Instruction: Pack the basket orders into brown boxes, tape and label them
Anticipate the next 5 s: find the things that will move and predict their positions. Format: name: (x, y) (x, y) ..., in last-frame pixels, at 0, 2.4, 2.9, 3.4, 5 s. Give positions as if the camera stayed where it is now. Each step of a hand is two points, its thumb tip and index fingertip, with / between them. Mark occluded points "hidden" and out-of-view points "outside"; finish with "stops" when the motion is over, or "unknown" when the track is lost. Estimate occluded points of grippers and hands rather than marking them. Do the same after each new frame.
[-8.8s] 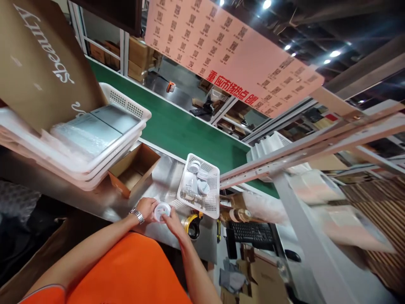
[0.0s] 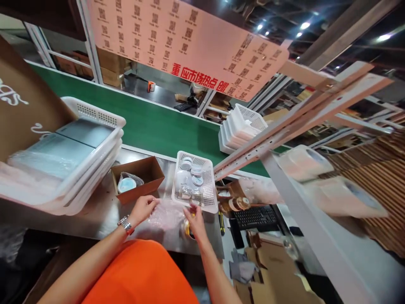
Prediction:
round white jar with pale blue lid: (197, 180) (197, 180) (197, 180) (197, 180) (160, 213)
clear bubble wrap bag: (166, 216) (157, 212) (153, 210) (158, 213) (161, 214)
left hand: (159, 200)/(155, 209) (159, 219)/(161, 219) (159, 218)/(162, 219) (155, 210)/(156, 210) (151, 209)/(146, 203)
right hand: (185, 209)/(190, 208) (163, 231)/(159, 223) (149, 221)/(153, 225) (155, 224)/(153, 223) (185, 167)/(191, 161)

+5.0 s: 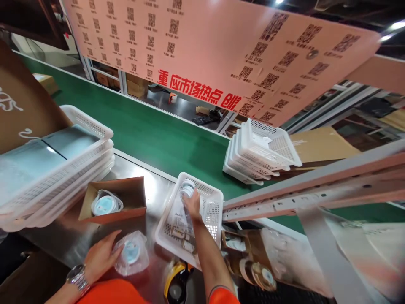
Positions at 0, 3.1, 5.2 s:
round white jar with pale blue lid: (131, 252) (125, 261) (121, 236)
clear bubble wrap bag: (132, 254) (127, 255) (118, 238)
left hand: (120, 244)/(120, 232) (127, 236)/(129, 242) unknown
right hand: (183, 194)/(193, 187) (133, 256)/(134, 251) (150, 226)/(145, 219)

